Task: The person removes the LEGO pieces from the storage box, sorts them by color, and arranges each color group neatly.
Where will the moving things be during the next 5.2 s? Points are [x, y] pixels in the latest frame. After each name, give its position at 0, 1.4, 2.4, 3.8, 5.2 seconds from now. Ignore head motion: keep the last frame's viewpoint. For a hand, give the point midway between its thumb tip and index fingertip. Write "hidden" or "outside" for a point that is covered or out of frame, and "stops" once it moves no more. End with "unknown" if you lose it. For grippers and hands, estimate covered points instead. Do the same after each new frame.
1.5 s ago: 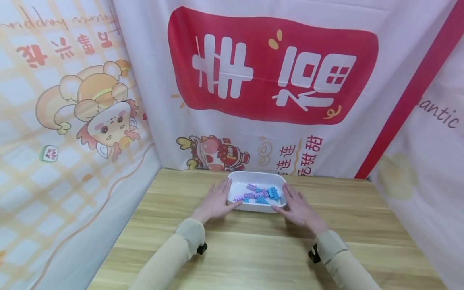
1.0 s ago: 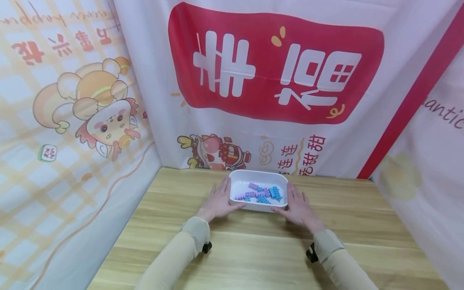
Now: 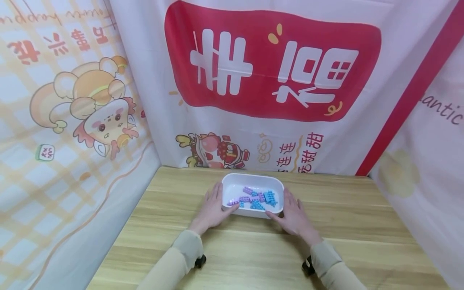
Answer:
white plastic storage box: [253, 195] [245, 205] stops
purple LEGO brick: [248, 191] [248, 191] [241, 199] [245, 199] [291, 190]
left hand: [226, 193] [218, 204] unknown
right hand: [273, 199] [255, 204] [235, 201] [240, 200] [287, 189]

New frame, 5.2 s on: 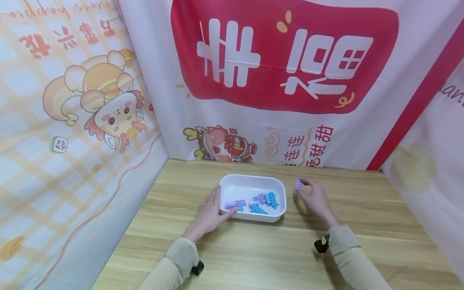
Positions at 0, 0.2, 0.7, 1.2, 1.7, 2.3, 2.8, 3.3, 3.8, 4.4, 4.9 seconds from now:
purple LEGO brick: [299, 184] [302, 188] [299, 191] [303, 191] [318, 194] stops
right hand: [294, 184] [297, 187] [294, 190] [298, 190] [313, 193] [315, 194] [299, 180] [260, 185] [241, 200] [233, 204] [240, 200]

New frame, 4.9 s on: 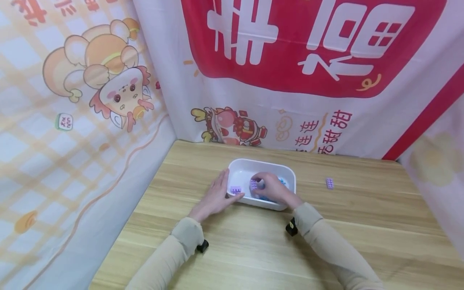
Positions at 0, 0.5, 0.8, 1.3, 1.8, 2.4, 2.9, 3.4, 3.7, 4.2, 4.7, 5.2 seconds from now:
purple LEGO brick: [253, 185] [270, 177] [285, 171] [318, 173] [337, 180] [337, 185] stops
right hand: [248, 186] [265, 179] [280, 170] [313, 172] [332, 179] [332, 183] [330, 174] [296, 169] [278, 173] [268, 181] [267, 185] [266, 186]

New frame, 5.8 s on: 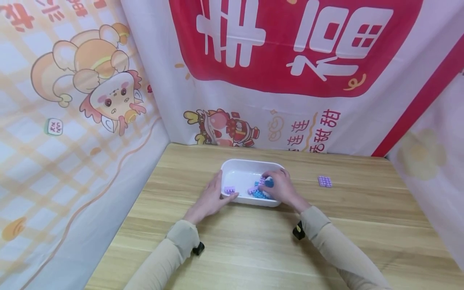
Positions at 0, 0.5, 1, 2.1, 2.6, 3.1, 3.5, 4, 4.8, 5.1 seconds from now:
purple LEGO brick: [262, 180] [274, 171] [304, 175] [342, 184] stops
right hand: [257, 182] [268, 170] [300, 175] [337, 182] [336, 175] [284, 169] [264, 172] [239, 186] [230, 191] [231, 188]

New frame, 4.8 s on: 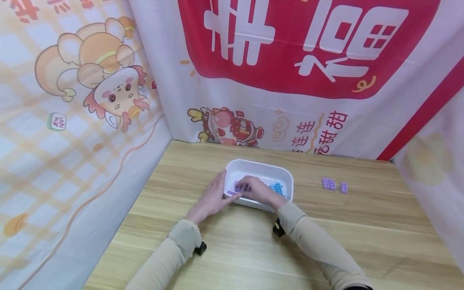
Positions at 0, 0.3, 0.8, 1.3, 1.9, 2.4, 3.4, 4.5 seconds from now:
purple LEGO brick: [237, 186] [237, 183] [243, 182] [244, 186] [258, 181] [282, 177] [346, 186] [346, 189]
right hand: [233, 191] [235, 188] [241, 186] [240, 186] [254, 182] [278, 178] [341, 187] [342, 188]

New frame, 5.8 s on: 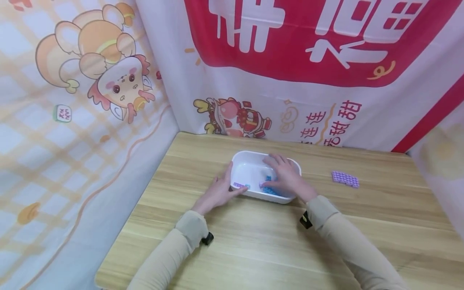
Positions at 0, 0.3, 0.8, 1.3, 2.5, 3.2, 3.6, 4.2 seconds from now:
purple LEGO brick: hidden hidden [259, 181] [258, 184] [263, 174] [282, 167] [305, 165] [341, 170]
right hand: [258, 172] [255, 179] [253, 180] [255, 183] [259, 176] [279, 166] [299, 163] [336, 170]

